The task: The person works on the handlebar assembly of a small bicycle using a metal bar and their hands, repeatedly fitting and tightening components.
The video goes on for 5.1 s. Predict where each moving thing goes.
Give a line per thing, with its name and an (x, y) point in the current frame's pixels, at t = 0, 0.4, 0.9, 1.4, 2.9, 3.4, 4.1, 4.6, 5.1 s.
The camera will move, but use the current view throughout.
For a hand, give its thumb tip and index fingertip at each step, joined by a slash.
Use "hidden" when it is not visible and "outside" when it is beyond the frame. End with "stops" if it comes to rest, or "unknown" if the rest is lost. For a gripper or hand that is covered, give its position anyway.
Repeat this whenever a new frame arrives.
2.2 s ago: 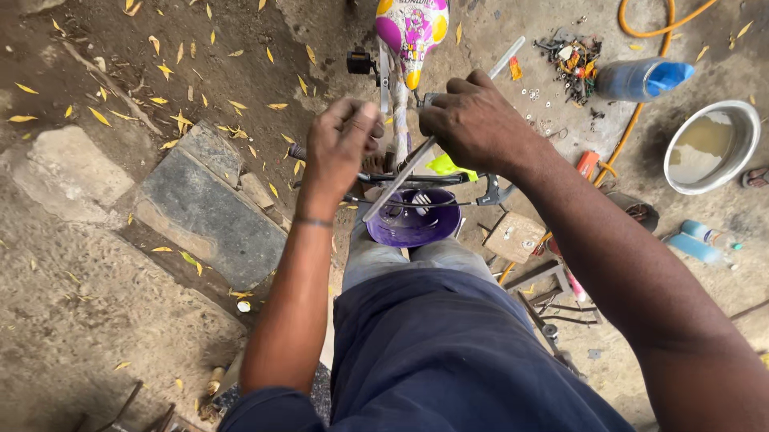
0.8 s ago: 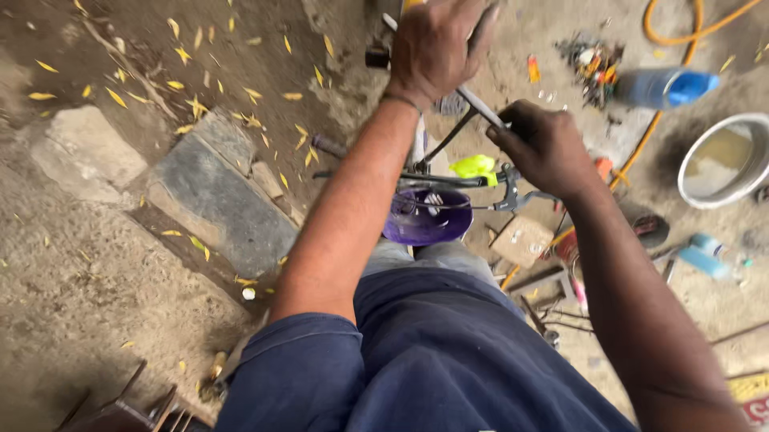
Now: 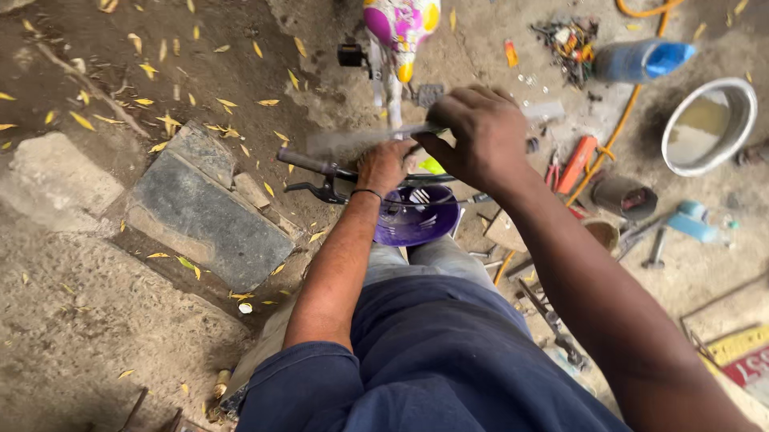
long metal T-handle wrench: (435, 127) (427, 130) (443, 125) (447, 107) (446, 112) (439, 111) (424, 125) (442, 98) (448, 94)
left hand: (414, 157)/(414, 150) (404, 152)/(405, 136) (417, 141)/(400, 120) (426, 149)/(409, 119) (373, 4)/outside (413, 152)/(415, 141) (401, 135)/(403, 113) (347, 60)/(350, 66) outside/(393, 12)
right hand: (422, 140)/(440, 124) (413, 135)/(429, 127) (428, 129)/(436, 119) (418, 117)/(428, 106) (452, 150)/(462, 135) (458, 142)/(456, 102) (416, 122)/(436, 108) (456, 109)/(493, 106) (469, 131)/(484, 151)

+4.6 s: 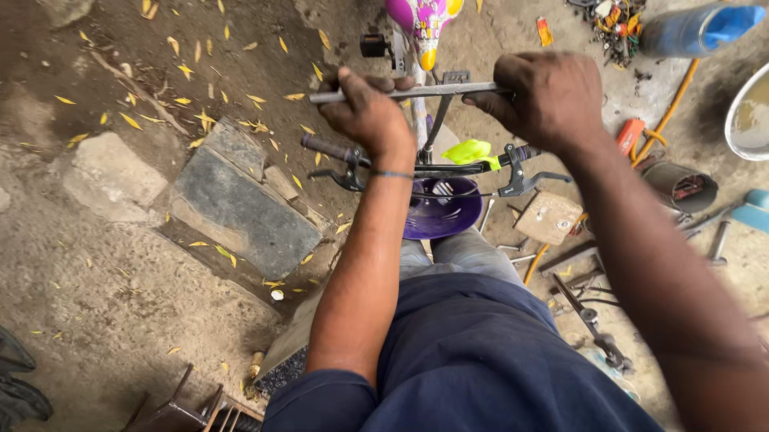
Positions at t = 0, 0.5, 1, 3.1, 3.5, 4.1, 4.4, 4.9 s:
long metal T-handle wrench: (449, 90) (457, 85) (444, 108) (476, 93) (459, 95) (460, 116) (462, 102) (460, 116)
left hand: (348, 56)/(353, 61) outside (423, 114)/(433, 95) (449, 45)/(425, 33) (449, 14)/(420, 10) (430, 146)/(435, 127) (440, 145)/(437, 132) (431, 130)/(431, 118)
right hand: (463, 102)/(505, 97) (479, 125)/(497, 145) (444, 130)/(464, 127) (508, 98)/(548, 94) (484, 125)/(518, 130) (446, 131)/(470, 131) (442, 112)/(464, 116) (445, 118)/(430, 101)

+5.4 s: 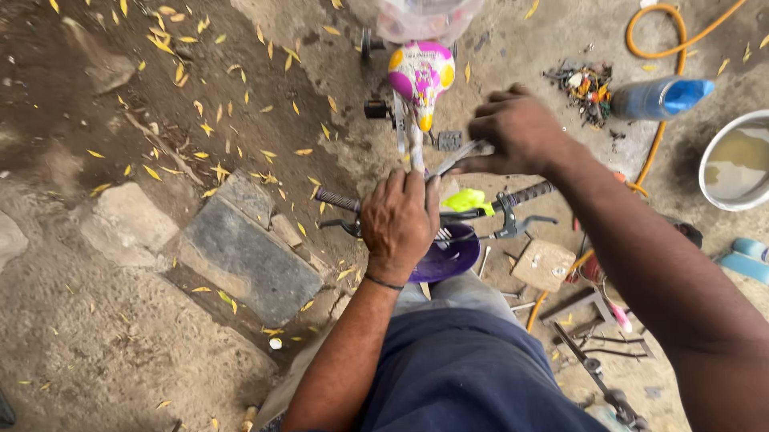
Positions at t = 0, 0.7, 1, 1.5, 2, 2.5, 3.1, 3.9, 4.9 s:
long metal T-handle wrench: (461, 154) (462, 147) (463, 153) (465, 162) (467, 178) (446, 169) (452, 153) (468, 152) (538, 153)
left hand: (445, 174)/(426, 178) (448, 130)/(424, 123) (450, 117)/(441, 117) (426, 192)/(431, 175) (429, 199)/(433, 196) (427, 175)/(430, 165) (451, 189)/(420, 170) (461, 132)/(427, 136) (362, 181)/(347, 191)
right hand: (455, 176)/(478, 147) (475, 152)/(508, 151) (468, 170)/(499, 169) (453, 172)/(471, 169) (454, 190)/(458, 182) (440, 182)/(447, 168) (457, 166)/(482, 136) (464, 153)/(503, 156) (529, 154)/(535, 164)

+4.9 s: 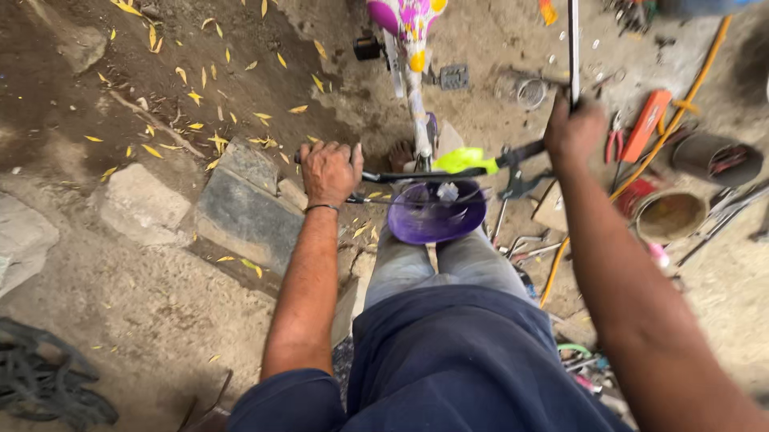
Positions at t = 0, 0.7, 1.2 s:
long metal T-handle wrench: (574, 90) (630, 60) (595, 232)
small bicycle with purple basket: (422, 142) (434, 137) (422, 81)
left hand: (363, 152)/(350, 163) (392, 132)/(373, 125) (414, 129)/(417, 94)
right hand: (562, 93)/(571, 103) (618, 62)/(628, 70) (579, 235)/(578, 246)

